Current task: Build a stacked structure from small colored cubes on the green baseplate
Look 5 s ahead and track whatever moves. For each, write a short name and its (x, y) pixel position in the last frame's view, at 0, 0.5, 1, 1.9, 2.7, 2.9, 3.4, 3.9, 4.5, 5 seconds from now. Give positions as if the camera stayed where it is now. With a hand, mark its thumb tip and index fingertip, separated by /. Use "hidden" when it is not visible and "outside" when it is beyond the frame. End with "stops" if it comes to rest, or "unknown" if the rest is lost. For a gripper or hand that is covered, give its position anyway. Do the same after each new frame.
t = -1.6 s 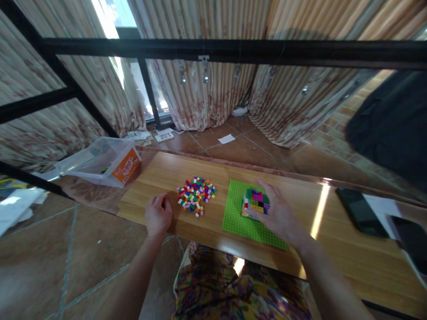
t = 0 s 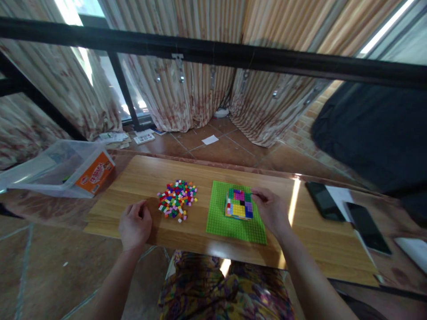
small green cube: (252, 195) (246, 195) (192, 206) hidden (192, 210) stops
small red cube: hidden hidden hidden (189, 198) (198, 211) (196, 209) (241, 199) (245, 191) stops
right hand: (253, 195)/(248, 192) (246, 195)/(240, 188) (194, 206)/(190, 207) (191, 202)/(188, 202) (201, 211)/(199, 213) (199, 211)/(199, 213) (242, 201)/(239, 199) (247, 192)/(240, 193) (247, 192)/(237, 185) (246, 190)/(232, 185)

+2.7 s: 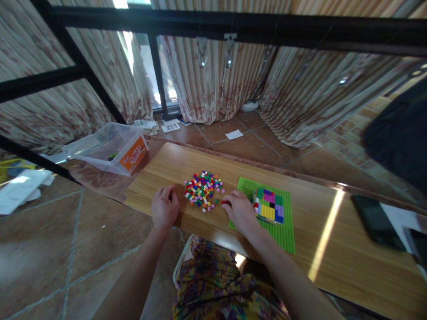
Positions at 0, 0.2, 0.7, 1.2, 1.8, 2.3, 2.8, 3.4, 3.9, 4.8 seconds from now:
small red cube: (222, 203) (220, 201) (271, 199) (274, 191) stops
small red cube: hidden hidden (218, 199) (218, 199) (218, 199) (218, 199) (218, 199) (218, 199) (218, 200) (275, 192)
right hand: (224, 203)/(222, 205) (222, 203)/(222, 205) (274, 201)/(269, 199) (279, 193)/(269, 193) (278, 193)/(267, 184) (278, 191)/(261, 182) (284, 192)/(272, 176) (226, 203)/(220, 204) (221, 202)/(216, 205) (277, 193)/(273, 193)

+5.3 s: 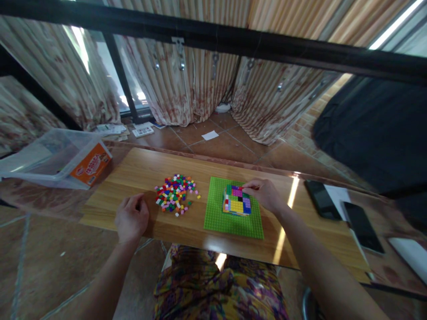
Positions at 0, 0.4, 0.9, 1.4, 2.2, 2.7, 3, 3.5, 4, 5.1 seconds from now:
small yellow cube: (199, 196) (199, 196) (199, 196) (198, 197) (232, 200) (251, 193) (249, 187) (247, 188) stops
right hand: (244, 189)/(241, 191) (243, 191)/(241, 189) (223, 199)/(219, 198) (198, 197)/(198, 199) (233, 200)/(230, 198) (252, 193)/(249, 192) (251, 187)/(246, 188) (248, 189)/(241, 182) (247, 189)/(242, 177) (182, 210)/(180, 210)

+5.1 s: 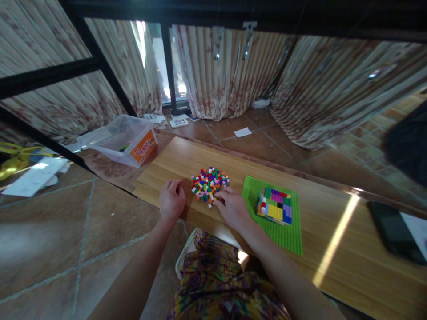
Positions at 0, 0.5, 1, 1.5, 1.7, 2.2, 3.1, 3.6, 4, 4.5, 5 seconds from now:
small yellow cube: hidden hidden (216, 196) (247, 193) (298, 198) (291, 196) stops
small pink cube: hidden hidden hidden (221, 201) (221, 201) (221, 201) (221, 201) (221, 201) (221, 201) (222, 203) (273, 195)
right hand: (214, 201)/(212, 201) (215, 197)/(213, 200) (215, 197)/(215, 201) (250, 195)/(244, 196) (300, 198)/(295, 198) (293, 196)/(285, 195) (292, 195)/(286, 198) (295, 195)/(289, 193) (250, 209)/(243, 208) (223, 204)/(219, 207) (275, 197)/(269, 196)

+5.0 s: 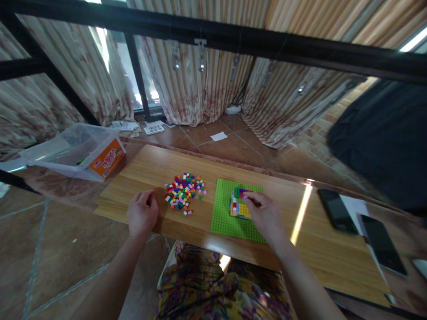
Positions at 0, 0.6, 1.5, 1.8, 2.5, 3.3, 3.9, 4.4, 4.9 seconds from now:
small pink cube: (205, 192) (205, 192) (205, 192) (205, 192) (205, 192) (219, 200) (243, 192) stops
right hand: (244, 198)/(240, 197) (243, 192)/(238, 189) (243, 191)/(240, 194) (243, 190)/(240, 195) (215, 194)/(211, 195) (220, 200)/(216, 203) (245, 192)/(241, 193) stops

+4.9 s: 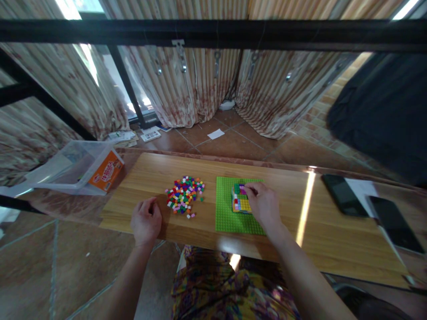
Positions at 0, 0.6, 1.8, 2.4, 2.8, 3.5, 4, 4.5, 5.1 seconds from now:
small white cube: hidden hidden hidden (235, 183) (235, 184) (233, 193) (233, 193) (233, 193) hidden
small pale cube: hidden hidden hidden hidden hidden hidden (200, 194) (220, 193) (241, 187)
left hand: (155, 204)/(157, 200) (155, 204)/(157, 200) (150, 201)/(151, 199) (238, 177)/(238, 178) (235, 182)/(239, 183) (205, 196)/(207, 191) (203, 199)/(203, 199) (216, 198)/(222, 195) (239, 187)/(243, 189)
right hand: (245, 186)/(242, 190) (245, 186)/(240, 192) (295, 213)/(290, 212) (293, 215)/(288, 215) stops

